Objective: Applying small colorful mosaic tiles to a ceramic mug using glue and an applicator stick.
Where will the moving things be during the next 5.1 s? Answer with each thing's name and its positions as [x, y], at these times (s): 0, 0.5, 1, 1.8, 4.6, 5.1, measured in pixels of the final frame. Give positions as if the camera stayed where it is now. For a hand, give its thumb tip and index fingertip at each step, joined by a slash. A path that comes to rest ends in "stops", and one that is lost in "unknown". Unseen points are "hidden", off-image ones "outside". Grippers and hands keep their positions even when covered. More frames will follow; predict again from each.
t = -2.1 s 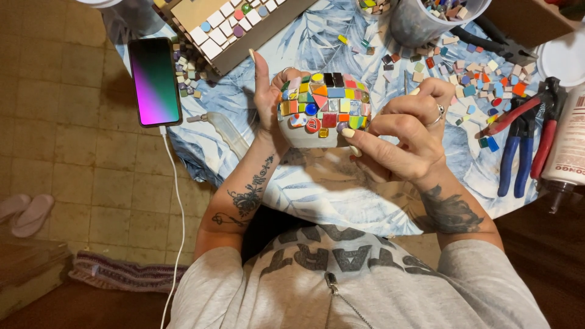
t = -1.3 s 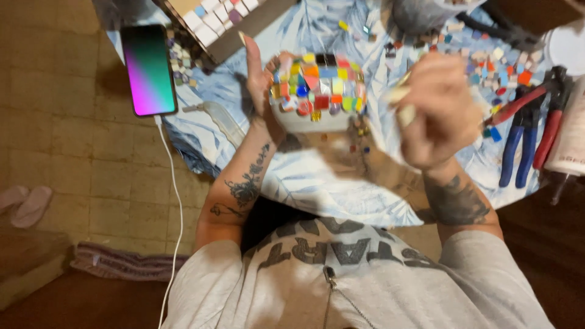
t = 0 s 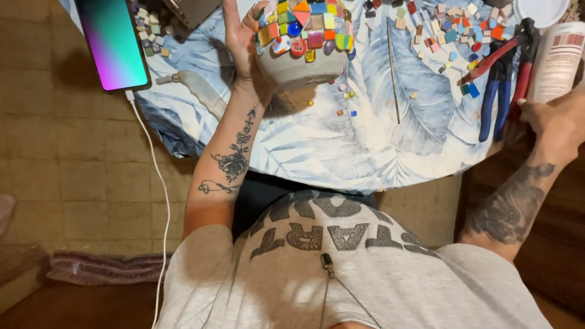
white glue bottle with brown nozzle: [557, 69] [552, 81] [503, 74] [495, 75] [495, 90] [495, 90]
left hand: [228, 2]/[268, 15] outside/[271, 28] outside/[271, 34] outside/[272, 36] outside/[276, 38] outside/[274, 36]
right hand: [519, 101]/[578, 78] [569, 105]/[568, 48] [450, 106]/[524, 48] [474, 103]/[500, 63] [426, 84]/[392, 61] [458, 97]/[423, 94]

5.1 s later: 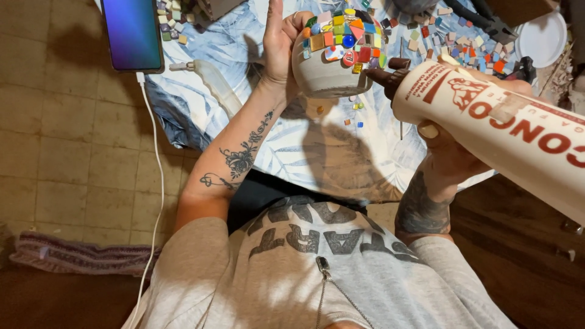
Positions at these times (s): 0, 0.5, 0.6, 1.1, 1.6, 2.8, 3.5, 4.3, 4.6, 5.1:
ceramic mug with colorful mosaic tiles: [337, 53] [340, 52] [341, 52] [343, 57] [321, 53] [333, 47] stops
white glue bottle with brown nozzle: [498, 123] [508, 116] [526, 98] [564, 106] [553, 107] [568, 83] stops
small blue square tile: [359, 125] [359, 125] [359, 125] [359, 125] [359, 125] [375, 92] [359, 62] stops
left hand: outside/[304, 45] outside/[302, 44] outside/[302, 43] [285, 1]/[317, 24] [262, 8]/outside [269, 0]/[307, 21] outside/[299, 35] stops
right hand: [462, 126]/[430, 119] [450, 119]/[536, 120] [491, 109]/[552, 103] [570, 105]/[558, 82] [527, 100]/[552, 95] [381, 88]/[391, 83] [365, 59]/[377, 52] [362, 58]/[372, 51] [363, 58]/[373, 51] [372, 63]/[378, 51]

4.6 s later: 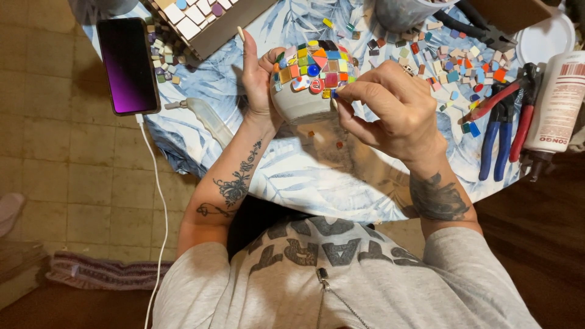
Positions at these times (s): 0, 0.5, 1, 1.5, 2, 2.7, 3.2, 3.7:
small blue square tile: [335, 93] [335, 93] [334, 92] [332, 94] [333, 93] [326, 103] [332, 101] [335, 99]
right hand: [336, 94]/[344, 87] [345, 99]/[349, 88] [341, 99]/[340, 90] [342, 97]/[339, 92] [347, 99]/[346, 93] [420, 55]/[418, 67] [336, 117]/[341, 107] [417, 81]/[424, 93]

